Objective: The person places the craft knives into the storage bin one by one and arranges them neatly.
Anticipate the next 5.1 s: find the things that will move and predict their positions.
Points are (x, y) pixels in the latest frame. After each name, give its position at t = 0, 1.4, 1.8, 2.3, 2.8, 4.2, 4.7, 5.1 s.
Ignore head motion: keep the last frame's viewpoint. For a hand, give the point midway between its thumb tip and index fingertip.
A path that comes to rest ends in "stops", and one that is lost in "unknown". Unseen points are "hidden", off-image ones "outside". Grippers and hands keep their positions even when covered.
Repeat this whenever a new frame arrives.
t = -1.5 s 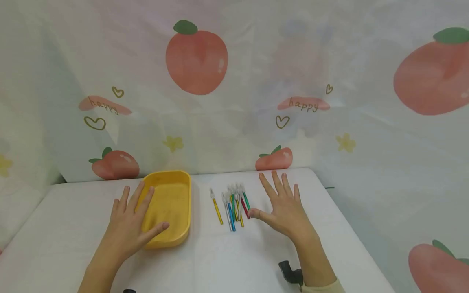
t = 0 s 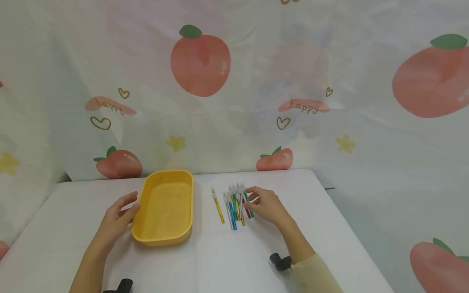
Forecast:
silver craft knife: (241, 203) hidden (238, 196) (234, 197) (211, 243) (189, 201) (180, 197) (170, 197)
right hand: (253, 198) (246, 197) (248, 196) (242, 197) (216, 228) (196, 199) (187, 195) (178, 194)

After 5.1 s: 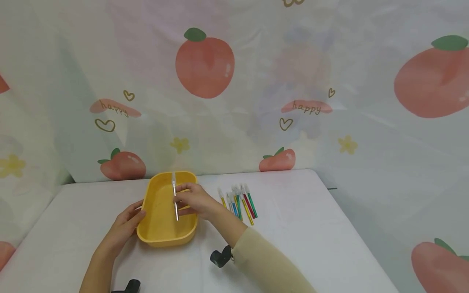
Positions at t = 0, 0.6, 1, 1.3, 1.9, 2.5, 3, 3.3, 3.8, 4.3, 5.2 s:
silver craft knife: (175, 198) (166, 199) (162, 202) (161, 205) (159, 210) (158, 211) (156, 215) stops
right hand: (183, 195) (173, 197) (170, 200) (170, 202) (168, 207) (167, 208) (166, 210) (167, 210) (166, 208) (172, 198) (225, 187)

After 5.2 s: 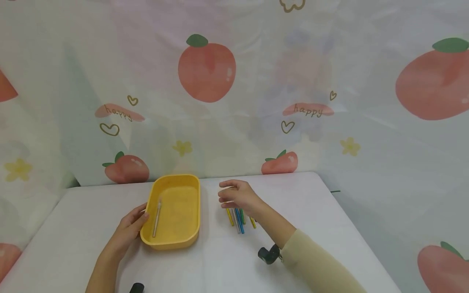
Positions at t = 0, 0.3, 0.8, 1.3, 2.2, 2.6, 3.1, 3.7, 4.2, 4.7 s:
green craft knife: (252, 207) (252, 207) (252, 207) (252, 207) (253, 206) (254, 206) (253, 205) (235, 203) (212, 200) (189, 201)
right hand: (227, 189) (242, 190) (259, 194) (263, 196) (261, 199) (261, 200) (260, 197) (241, 193) (219, 193) (196, 195)

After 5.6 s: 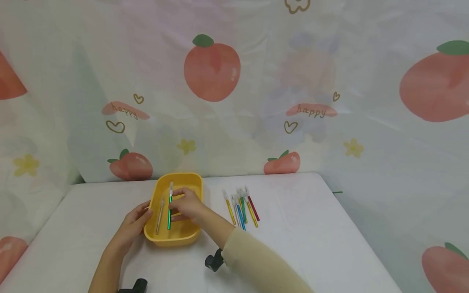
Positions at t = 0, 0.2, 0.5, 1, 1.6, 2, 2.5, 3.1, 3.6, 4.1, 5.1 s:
green craft knife: (170, 207) (169, 208) (169, 212) (171, 217) (162, 219) stops
right hand: (179, 200) (178, 202) (178, 205) (180, 209) (180, 209) (179, 201) (193, 194) (218, 190) (238, 191) (256, 192) (263, 198)

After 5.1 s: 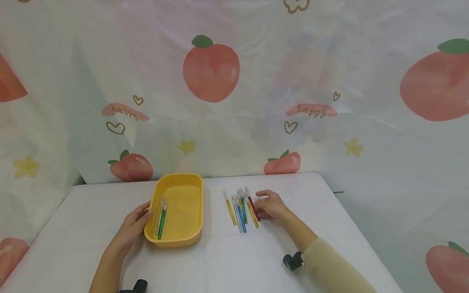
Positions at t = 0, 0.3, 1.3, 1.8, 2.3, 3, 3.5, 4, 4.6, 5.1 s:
red craft knife: (253, 206) (253, 206) (254, 204) (250, 203) (234, 202) (205, 199) (192, 200) (184, 202) (176, 205) (173, 205)
right hand: (263, 198) (262, 200) (261, 201) (255, 199) (241, 198) (214, 197) (201, 198) (194, 200) (184, 203) (182, 203)

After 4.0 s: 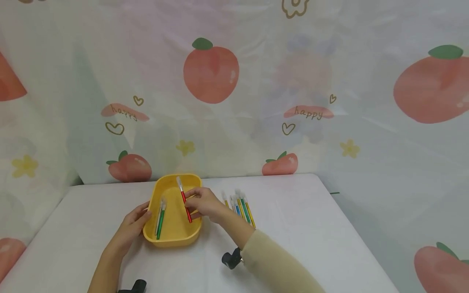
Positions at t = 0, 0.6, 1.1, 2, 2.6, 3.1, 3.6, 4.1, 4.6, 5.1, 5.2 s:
red craft knife: (185, 201) (176, 204) (173, 205) (168, 219) stops
right hand: (193, 200) (183, 203) (181, 203) (177, 217) (177, 218) (176, 211) (183, 201) (202, 196) (221, 192) (237, 191) (239, 191)

